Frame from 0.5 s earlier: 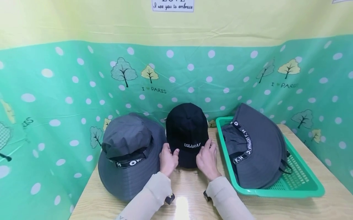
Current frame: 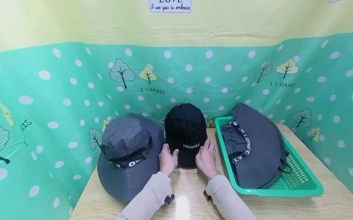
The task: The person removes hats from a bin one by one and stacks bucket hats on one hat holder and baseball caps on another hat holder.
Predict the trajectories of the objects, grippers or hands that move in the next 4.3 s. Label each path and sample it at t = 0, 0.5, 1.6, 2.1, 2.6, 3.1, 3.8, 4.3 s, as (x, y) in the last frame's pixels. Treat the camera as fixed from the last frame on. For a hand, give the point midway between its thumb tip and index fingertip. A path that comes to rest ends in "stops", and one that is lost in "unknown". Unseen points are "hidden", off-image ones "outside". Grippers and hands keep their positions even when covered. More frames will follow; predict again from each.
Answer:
left hand: (173, 150) (167, 146) (196, 154) (220, 163) (227, 168) (230, 173) stops
right hand: (204, 142) (204, 147) (236, 151) (261, 135) (270, 130) (275, 134) (275, 135) (277, 131)

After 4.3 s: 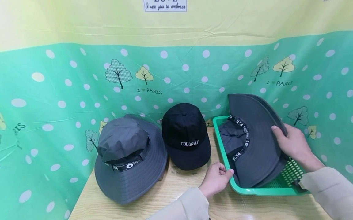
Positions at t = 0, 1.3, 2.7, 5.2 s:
gray bucket hat with lettered band: (254, 140) (235, 140) (254, 138) (267, 155)
left hand: (229, 173) (230, 145) (210, 156) (216, 149)
right hand: (274, 130) (239, 146) (299, 124) (308, 148)

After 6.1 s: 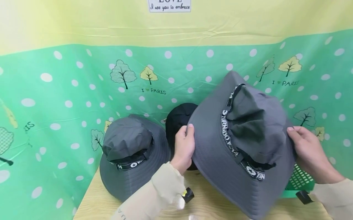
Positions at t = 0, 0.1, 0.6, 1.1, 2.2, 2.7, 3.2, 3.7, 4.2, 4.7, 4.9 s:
gray bucket hat with lettered band: (246, 141) (240, 139) (199, 139) (162, 142) (126, 149) (128, 154) (127, 154) (125, 163) stops
left hand: (191, 130) (186, 128) (148, 134) (111, 138) (85, 144) (95, 155) (91, 154) (88, 166) (93, 168) stops
right hand: (288, 131) (281, 129) (240, 125) (207, 122) (159, 140) (158, 150) (155, 153) (158, 154) (158, 155) (157, 155) (159, 159)

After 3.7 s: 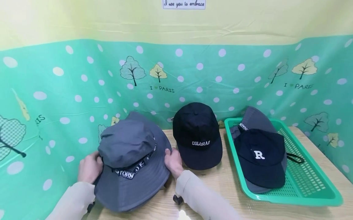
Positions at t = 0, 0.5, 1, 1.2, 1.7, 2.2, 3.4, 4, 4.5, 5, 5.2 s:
left hand: (96, 161) (100, 163) (100, 163) (99, 162) (96, 151) (108, 140) (219, 154) (237, 170) (242, 176) stops
right hand: (164, 153) (164, 154) (164, 154) (165, 158) (173, 177) (197, 176) (252, 144) (262, 143) (270, 142) (275, 147) (278, 144)

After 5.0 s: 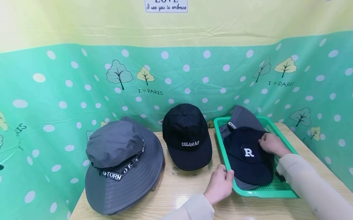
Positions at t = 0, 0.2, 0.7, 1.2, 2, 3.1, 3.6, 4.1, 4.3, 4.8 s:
navy baseball cap with white R: (249, 155) (250, 153) (254, 150) (259, 144) (248, 146) (246, 144) (249, 138) (222, 115) (206, 109) (184, 102)
left hand: (231, 174) (230, 174) (231, 174) (229, 170) (222, 154) (222, 149) (221, 139) (195, 117) (181, 109) (159, 103)
right hand: (262, 143) (264, 140) (269, 134) (279, 128) (272, 130) (275, 146) unknown

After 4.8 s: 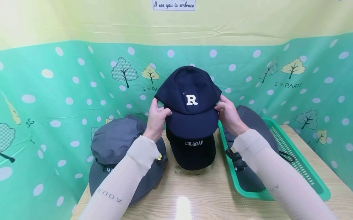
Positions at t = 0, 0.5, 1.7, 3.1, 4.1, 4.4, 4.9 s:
navy baseball cap with white R: (190, 102) (185, 108) (190, 133) (189, 136) stops
left hand: (164, 102) (161, 111) (168, 143) (171, 151) (171, 151) (169, 150) (178, 153)
right hand: (213, 98) (205, 105) (211, 136) (203, 145) (204, 149) (202, 154) (205, 163)

